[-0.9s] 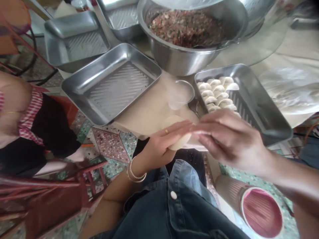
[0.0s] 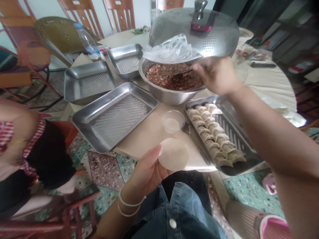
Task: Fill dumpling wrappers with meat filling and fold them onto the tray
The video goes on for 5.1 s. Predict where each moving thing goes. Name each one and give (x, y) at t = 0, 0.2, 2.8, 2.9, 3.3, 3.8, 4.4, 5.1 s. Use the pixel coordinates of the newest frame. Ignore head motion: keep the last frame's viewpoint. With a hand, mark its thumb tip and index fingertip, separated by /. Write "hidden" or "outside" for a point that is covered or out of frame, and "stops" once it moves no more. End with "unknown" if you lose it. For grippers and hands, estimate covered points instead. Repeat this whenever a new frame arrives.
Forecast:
round dumpling wrapper: (173, 154) (174, 153) (174, 148) (174, 148) (173, 147) (177, 151) (165, 151) (165, 141)
long metal spoon: (192, 70) (193, 75) hidden hidden hidden (212, 76) (204, 81) (204, 81)
left hand: (162, 145)/(174, 142) (162, 144)/(174, 142) (160, 136)/(178, 134) (160, 136)/(177, 134) (161, 137)/(176, 134) (162, 140)/(180, 137) (154, 143)/(168, 140) (150, 135)/(165, 126)

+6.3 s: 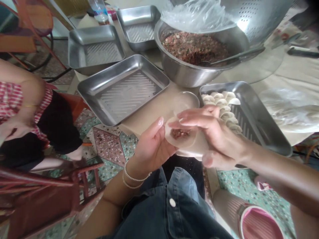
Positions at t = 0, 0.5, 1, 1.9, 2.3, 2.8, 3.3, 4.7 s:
round dumpling wrapper: (180, 133) (170, 127) (171, 128) (180, 137) (189, 143) (191, 142) (191, 132) (184, 130)
left hand: (164, 117)/(189, 114) (150, 114)/(178, 110) (146, 114)/(181, 112) (160, 121)/(190, 120) (171, 126)/(200, 130) (182, 134)/(206, 128) (176, 123)/(194, 115) (196, 151)/(177, 109)
right hand: (206, 162)/(180, 121) (196, 134)/(182, 104) (189, 202)/(178, 156) (210, 187)/(201, 167) (199, 159)/(196, 164) (198, 146)/(197, 144) (205, 133)/(204, 130) (182, 132)/(183, 130)

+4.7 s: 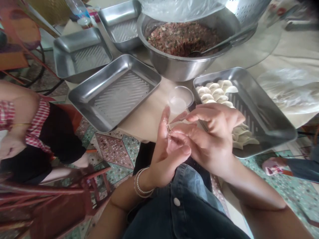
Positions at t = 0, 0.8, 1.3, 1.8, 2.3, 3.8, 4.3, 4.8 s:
round dumpling wrapper: (178, 128) (179, 132) (178, 128) (185, 126) (184, 131) (182, 137) (174, 137) (178, 142)
left hand: (192, 148)/(168, 107) (186, 140)/(190, 117) (172, 126)/(178, 123) (176, 125)/(177, 123) (178, 126)/(176, 108) (171, 116)/(194, 116) (171, 120)/(186, 114) (170, 121)/(198, 121)
right hand: (176, 130)/(177, 128) (176, 138)/(172, 127) (179, 162)/(194, 106) (168, 159)/(185, 112) (172, 170)/(174, 121) (186, 133)/(183, 130) (181, 137)/(184, 133) (187, 144)/(184, 140)

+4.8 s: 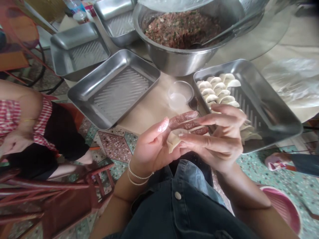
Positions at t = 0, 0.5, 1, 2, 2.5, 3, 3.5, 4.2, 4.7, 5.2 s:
round dumpling wrapper: (176, 138) (192, 144) (183, 138) (237, 85) stops
round dumpling wrapper: hidden (180, 128) (180, 128) (180, 128) (180, 128) (180, 128) (180, 128) (178, 129) (180, 141) (179, 132)
left hand: (169, 117)/(197, 116) (185, 123)/(199, 129) (181, 116)/(200, 121) (146, 114)/(157, 112) (166, 121)/(166, 113) (173, 124)/(174, 116) (172, 125)/(172, 120) (173, 134)/(172, 129) (166, 124)/(185, 122) (169, 123)/(185, 123)
right hand: (187, 140)/(183, 136) (193, 156)/(183, 153) (193, 146)/(188, 135) (236, 83)/(236, 82) (239, 81)/(236, 83) (211, 102)/(205, 104) (183, 120)/(187, 123) (183, 119)/(183, 119) (199, 158)/(192, 156) (190, 123)/(185, 124)

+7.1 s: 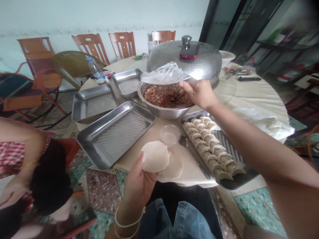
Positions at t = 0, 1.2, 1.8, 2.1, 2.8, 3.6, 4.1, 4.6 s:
long metal spoon: (184, 93) (208, 118) hidden hidden (204, 149) hidden hidden hidden
round dumpling wrapper: (155, 157) (170, 139) (176, 152) (176, 152) (176, 155) (173, 156) (164, 153) (158, 153)
left hand: (143, 150)/(154, 142) (155, 131)/(170, 127) (162, 141)/(177, 137) (162, 142)/(178, 139) (163, 146)/(179, 143) (161, 146)/(177, 142) (155, 147)/(168, 139) (149, 150)/(158, 135)
right hand: (178, 84)/(183, 95) (234, 103)/(228, 111) unknown

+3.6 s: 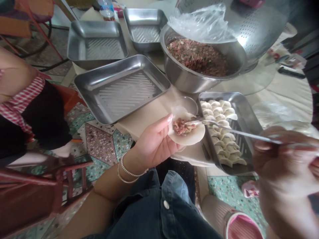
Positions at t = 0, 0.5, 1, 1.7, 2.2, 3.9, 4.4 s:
long metal spoon: hidden hidden hidden (210, 128) (251, 62) (240, 67) (240, 67)
round dumpling wrapper: (186, 129) (179, 123) (173, 120) (176, 124) (179, 130) (176, 127) (165, 124)
left hand: (174, 115)/(195, 115) (169, 114)/(188, 108) (162, 114)/(177, 100) (162, 113)/(183, 110) (165, 116)/(185, 116) (160, 115)/(182, 113) (152, 112)/(172, 110)

